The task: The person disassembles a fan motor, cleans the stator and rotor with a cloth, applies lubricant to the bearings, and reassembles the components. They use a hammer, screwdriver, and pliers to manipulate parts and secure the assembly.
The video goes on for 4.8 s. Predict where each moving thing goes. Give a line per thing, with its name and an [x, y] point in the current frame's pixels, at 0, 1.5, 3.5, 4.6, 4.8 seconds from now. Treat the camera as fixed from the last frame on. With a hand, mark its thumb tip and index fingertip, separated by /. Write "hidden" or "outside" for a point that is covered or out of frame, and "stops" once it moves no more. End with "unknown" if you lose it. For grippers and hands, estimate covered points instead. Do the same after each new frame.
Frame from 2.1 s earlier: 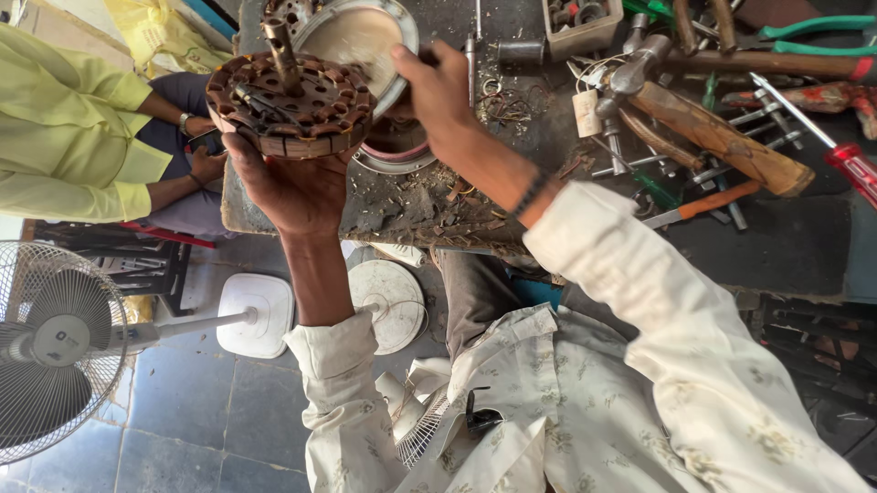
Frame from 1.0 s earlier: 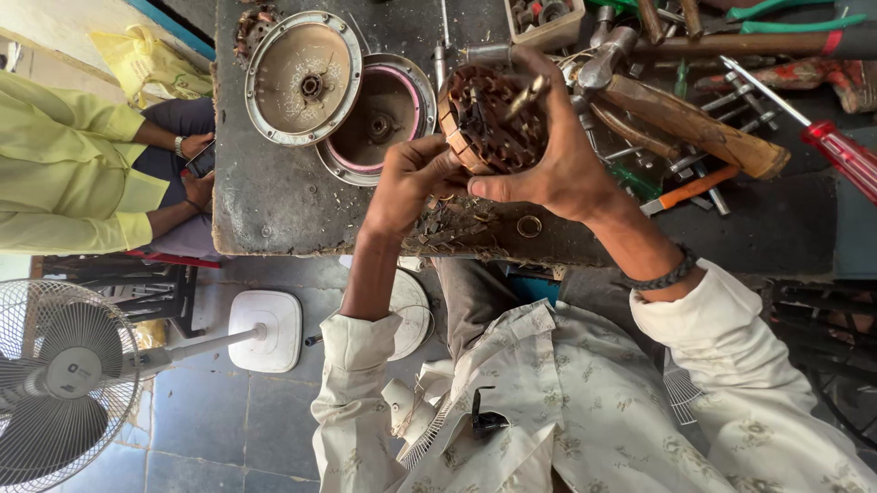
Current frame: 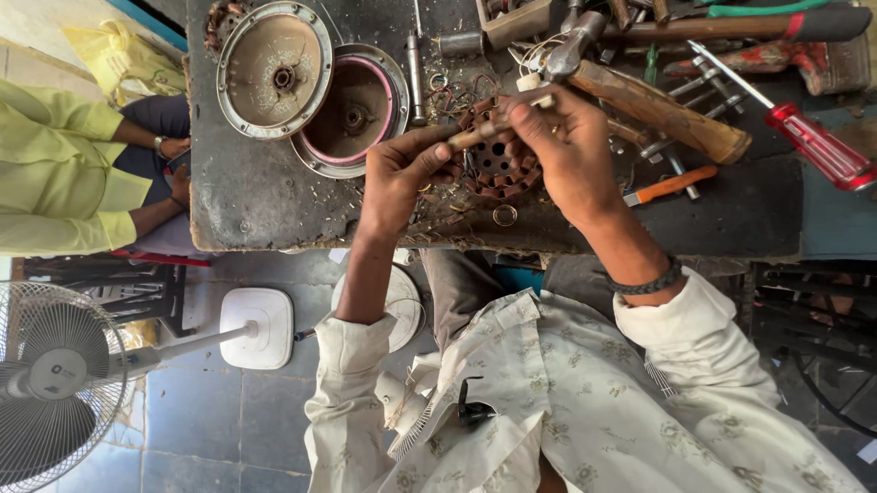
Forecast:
rusty motor shaft: [486, 129] [561, 174] hidden [554, 156] [550, 163]
silver motor end cover: [274, 71] [274, 71] [274, 71] [286, 89] [282, 86]
left hand: [446, 151]/[452, 129] [531, 177]/[534, 145] [525, 98]/[499, 100] [260, 97]/[281, 87] [257, 87]/[270, 72]
right hand: [519, 112]/[506, 113] [560, 183]/[569, 156] unknown

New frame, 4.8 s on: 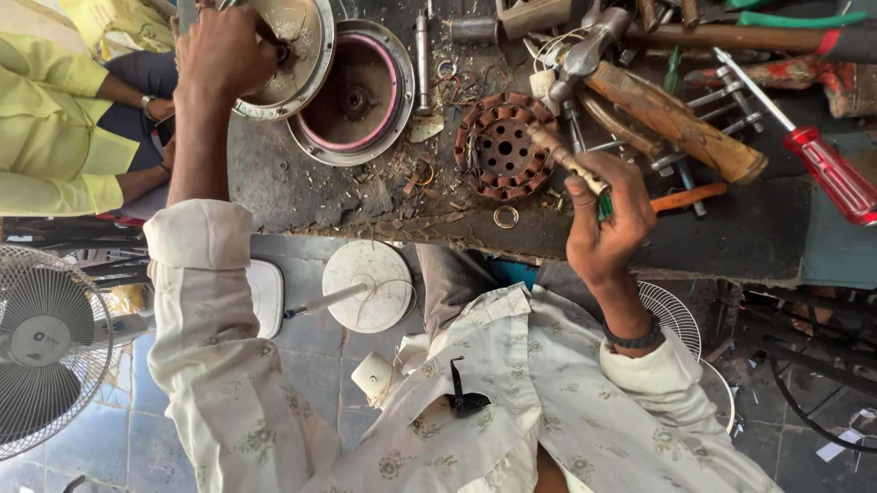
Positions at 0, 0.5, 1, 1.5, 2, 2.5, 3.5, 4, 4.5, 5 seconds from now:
rusty motor shaft: [565, 157] [533, 78] [526, 58] stops
silver motor end cover: [281, 52] [270, 76] [272, 74] [277, 82] outside outside outside outside outside outside
left hand: [254, 51]/[269, 35] [261, 75]/[261, 64] [287, 95]/[275, 82] [290, 98]/[279, 95] outside outside outside outside outside [490, 40]/[495, 36]
right hand: [571, 179]/[584, 158] [538, 134]/[525, 97] [547, 141]/[535, 114] [544, 143]/[534, 124] [500, 119]/[526, 2] [503, 45]/outside unknown

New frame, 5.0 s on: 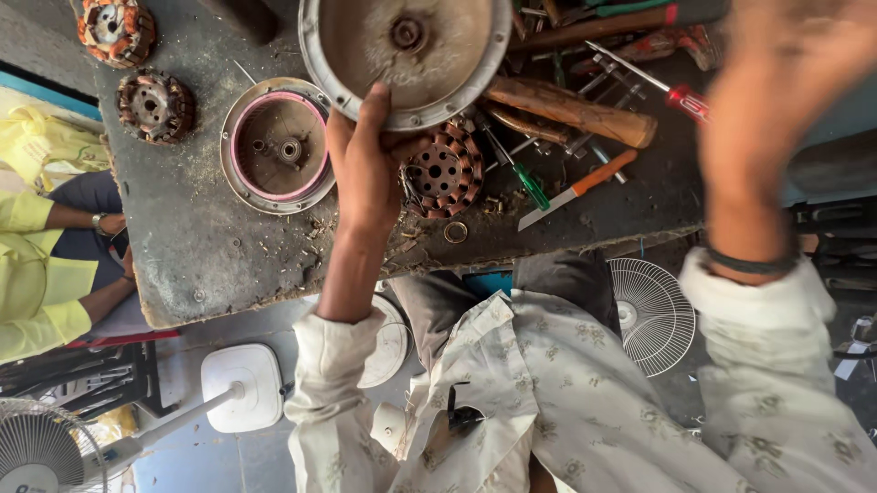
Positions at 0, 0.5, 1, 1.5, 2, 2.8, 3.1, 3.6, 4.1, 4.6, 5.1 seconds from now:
silver motor end cover: [406, 41] [418, 57] [429, 83] [442, 92] [455, 169] stops
yellowish oil bottle with red cap: [782, 87] [801, 81] [536, 20] [449, 54] [487, 109] [461, 149] [464, 160] [482, 144] [454, 149] [481, 148] [458, 159]
left hand: [373, 90]/[381, 84] [393, 116]/[393, 99] [407, 139]/[413, 131] [425, 145]/[425, 138] [439, 224]/[421, 200] stops
right hand: [760, 22]/[774, 1] [748, 86]/[785, 77] [561, 24]/[568, 7] [468, 21]/[443, 5] [489, 96]/[481, 75] [465, 142]/[455, 122] [466, 157]/[461, 135] [481, 140]/[479, 117] [458, 138]/[452, 117] [479, 139]/[478, 121] [458, 149]/[454, 130]

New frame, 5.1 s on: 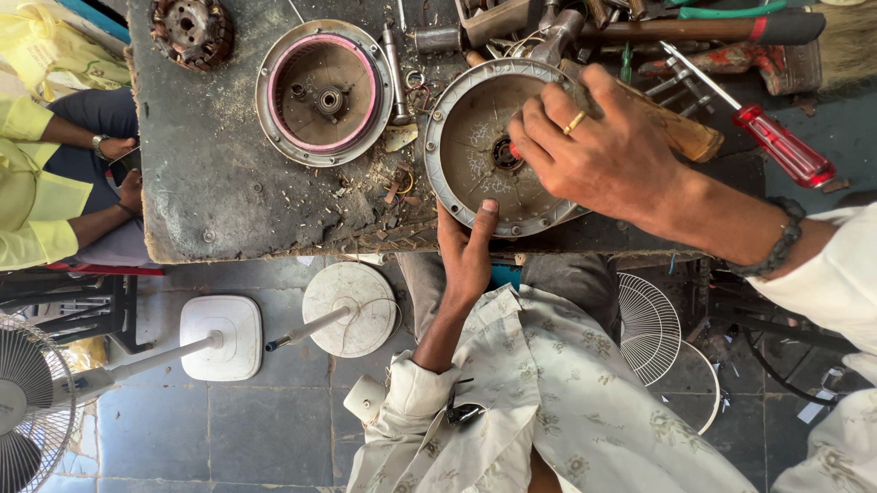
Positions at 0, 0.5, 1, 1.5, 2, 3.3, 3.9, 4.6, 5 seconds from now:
silver motor end cover: [508, 149] [511, 149] [510, 148] [511, 148] [512, 147] [505, 111] [565, 103] [540, 137] [532, 134]
yellowish oil bottle with red cap: [528, 144] [529, 140] [554, 129] [569, 88] [558, 128] outside stops
right hand: [529, 134]/[531, 113] [531, 130]/[533, 107] [555, 119]/[560, 99] [529, 117]/[536, 92] [556, 116]/[561, 94] [849, 179]/outside [631, 126]/[543, 89] [597, 139]/[521, 114] [593, 154]/[492, 143]

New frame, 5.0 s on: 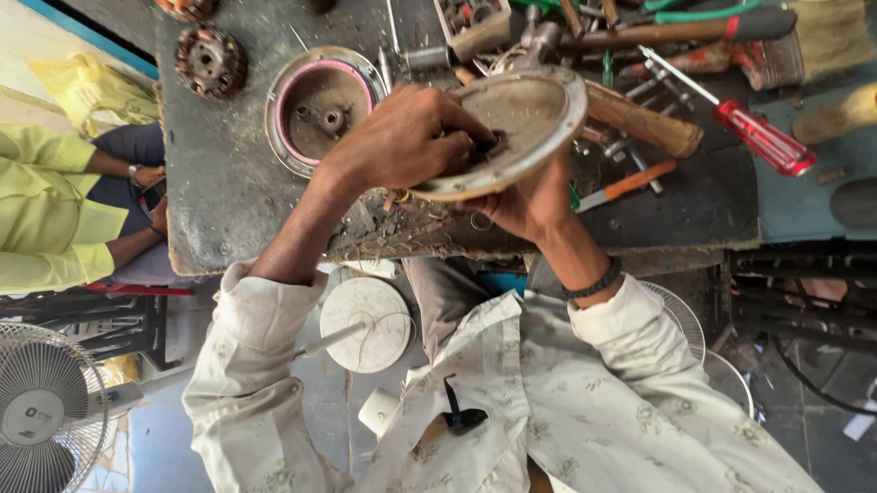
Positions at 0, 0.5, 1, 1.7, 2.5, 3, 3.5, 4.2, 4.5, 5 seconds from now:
silver motor end cover: [499, 134] [486, 101] [480, 94] [502, 109] [476, 90] [483, 97] [325, 82] [243, 151] [240, 144] [240, 144]
left hand: [469, 139]/[489, 138] [444, 110]/[481, 102] [442, 103]/[478, 102] [464, 121]/[497, 115] [445, 104]/[476, 97] [453, 116]/[481, 110] [318, 119]/[329, 91] [257, 163]/[234, 167] [274, 116]/[288, 101] [312, 137]/[330, 127]
right hand: [553, 150]/[467, 146] [535, 122]/[479, 103] [517, 153]/[485, 126] [492, 146]/[518, 83] [492, 144]/[493, 88] [502, 146]/[485, 96] [456, 163]/[470, 89] [561, 147]/[557, 124] [570, 144]/[564, 131] [583, 143]/[575, 136]

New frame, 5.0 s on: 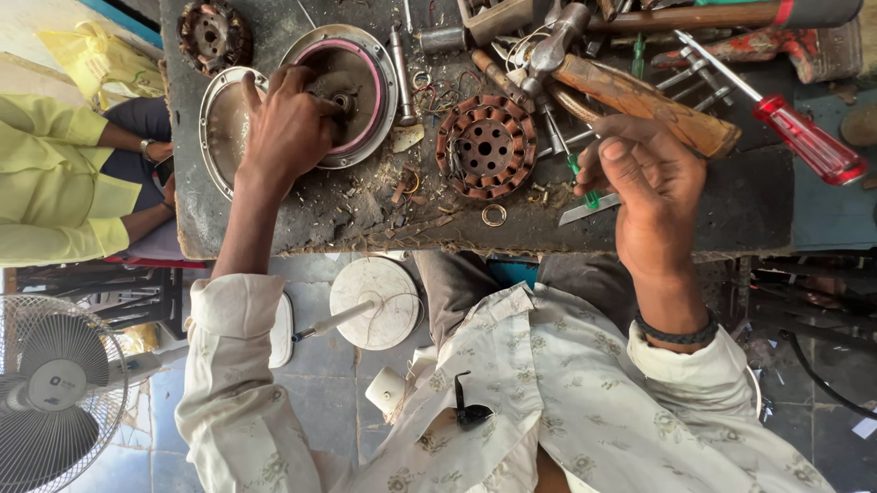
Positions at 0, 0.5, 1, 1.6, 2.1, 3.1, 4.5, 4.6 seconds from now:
small green screwdriver: [580, 175] [580, 175] [580, 175] [580, 175] [580, 175] [580, 175] [376, 54] [377, 54]
left hand: [318, 126]/[336, 115] [318, 125]/[334, 118] [321, 128]/[334, 127] [313, 120]/[334, 119] [329, 128]/[335, 123] [377, 108]/[361, 103] [392, 173]/[391, 133] [386, 159]/[391, 124]
right hand: [610, 148]/[600, 138] [619, 145]/[607, 140] [617, 150]/[604, 148] [622, 149]/[610, 145] [630, 153]/[616, 147] [650, 156]/[635, 157] [387, 72]/[392, 57] [390, 68]/[396, 54]

